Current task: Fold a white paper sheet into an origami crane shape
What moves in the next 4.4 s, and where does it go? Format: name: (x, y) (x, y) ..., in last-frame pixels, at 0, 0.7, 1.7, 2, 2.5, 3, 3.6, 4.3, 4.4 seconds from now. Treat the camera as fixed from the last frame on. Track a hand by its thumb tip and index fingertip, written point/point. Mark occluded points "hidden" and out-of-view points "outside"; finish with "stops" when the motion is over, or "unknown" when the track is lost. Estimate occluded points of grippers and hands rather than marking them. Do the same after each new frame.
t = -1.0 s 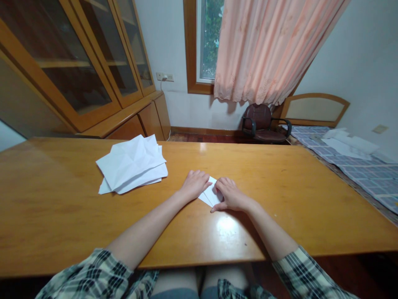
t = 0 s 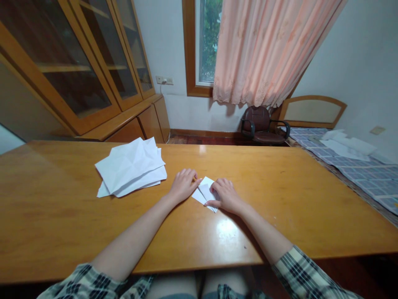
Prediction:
left hand: (200, 180)/(196, 180) (200, 182)/(199, 183) (202, 181)/(198, 182) (206, 188)/(198, 183) (206, 190)/(202, 177) (207, 191)/(207, 178) (208, 193)/(207, 181) (205, 187)/(207, 188) (205, 188)/(207, 188)
right hand: (205, 203)/(213, 193) (206, 204)/(213, 193) (205, 203)/(214, 193) (206, 203)/(214, 194) (205, 202)/(214, 193) (213, 188)/(212, 180) (215, 188)/(214, 180) (218, 188)/(214, 190) (218, 189)/(213, 191)

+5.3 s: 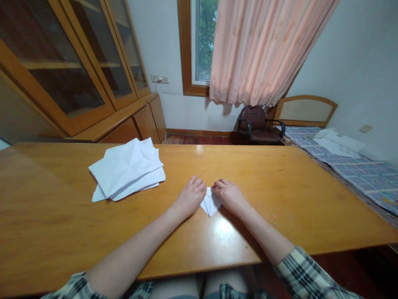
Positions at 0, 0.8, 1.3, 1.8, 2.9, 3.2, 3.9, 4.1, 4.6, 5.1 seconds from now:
white folded origami paper: (210, 201) (211, 201) (211, 200) (212, 199) (211, 200) (211, 200) (211, 194) (212, 193) (213, 196) (210, 195)
left hand: (205, 193)/(207, 193) (200, 199)/(205, 190) (198, 200)/(204, 190) (199, 200)/(205, 190) (200, 197)/(205, 192) (202, 193)/(202, 194) (205, 183)/(204, 184) (207, 182)/(208, 184) (211, 190)/(212, 189) (208, 182)/(209, 186)
right hand: (214, 193)/(213, 194) (218, 192)/(209, 189) (226, 191)/(215, 190) (228, 190)/(218, 191) (223, 191)/(214, 190) (219, 192)/(215, 186) (218, 179)/(218, 183) (219, 178)/(218, 183) (216, 180)/(219, 190) (220, 187)/(214, 182)

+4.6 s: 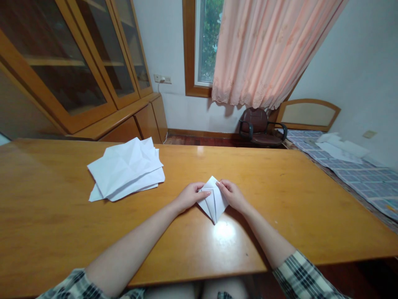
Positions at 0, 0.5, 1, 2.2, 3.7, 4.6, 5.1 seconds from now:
left hand: (212, 193)/(212, 192) (209, 184)/(209, 189) (202, 181)/(203, 184) (198, 203)/(199, 206) (200, 196)/(198, 194) (192, 196)/(192, 196) (193, 197)/(189, 195)
right hand: (217, 183)/(219, 193) (220, 190)/(214, 185) (226, 193)/(222, 194) (221, 210)/(215, 209) (216, 193)/(216, 197) (222, 194)/(221, 194) (222, 196)/(225, 197)

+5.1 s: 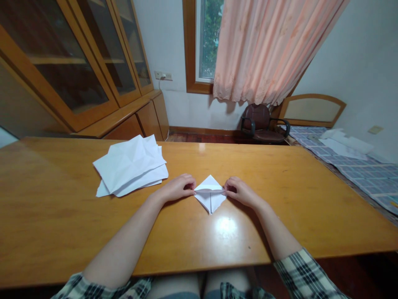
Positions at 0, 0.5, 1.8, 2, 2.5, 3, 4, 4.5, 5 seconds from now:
left hand: (196, 193)/(192, 191) (195, 191)/(191, 192) (199, 186)/(194, 190) (198, 187)/(194, 188) (208, 191)/(201, 188) (196, 189)/(196, 186) (205, 183)/(201, 186) (205, 181)/(203, 183) (204, 181)/(203, 182)
right hand: (224, 192)/(227, 193) (224, 188)/(225, 192) (223, 190)/(226, 192) (224, 190)/(226, 191) (211, 188)/(218, 185) (223, 189)/(226, 186) (222, 182)/(224, 184) stops

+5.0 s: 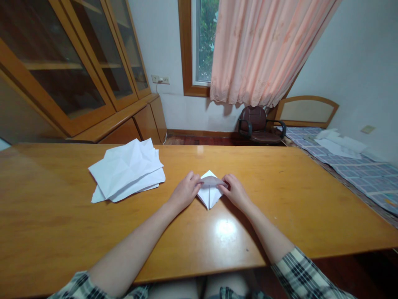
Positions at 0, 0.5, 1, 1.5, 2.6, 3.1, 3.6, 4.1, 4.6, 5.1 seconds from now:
right hand: (220, 185)/(222, 187) (222, 188)/(218, 180) (222, 189)/(216, 182) (222, 188)/(217, 182) (217, 184)/(214, 182) (220, 182)/(215, 180) (215, 184)/(212, 176) (216, 185)/(212, 185) (221, 185)/(213, 181) (219, 185)/(217, 178)

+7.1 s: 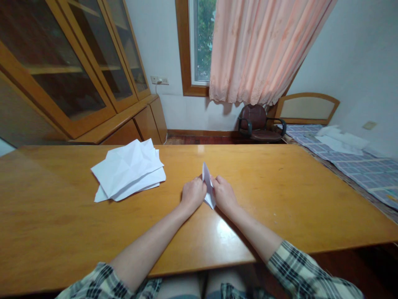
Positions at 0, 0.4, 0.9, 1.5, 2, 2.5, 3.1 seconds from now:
left hand: (203, 183)/(202, 183) (204, 192)/(204, 171) (196, 189)/(204, 183) (199, 190)/(206, 189) (203, 189)/(206, 188) (209, 191)/(207, 185) (207, 191)/(211, 183)
right hand: (212, 185)/(209, 181) (217, 187)/(211, 179) (214, 188)/(211, 180) (210, 190)/(210, 176) (209, 195)/(209, 175) unknown

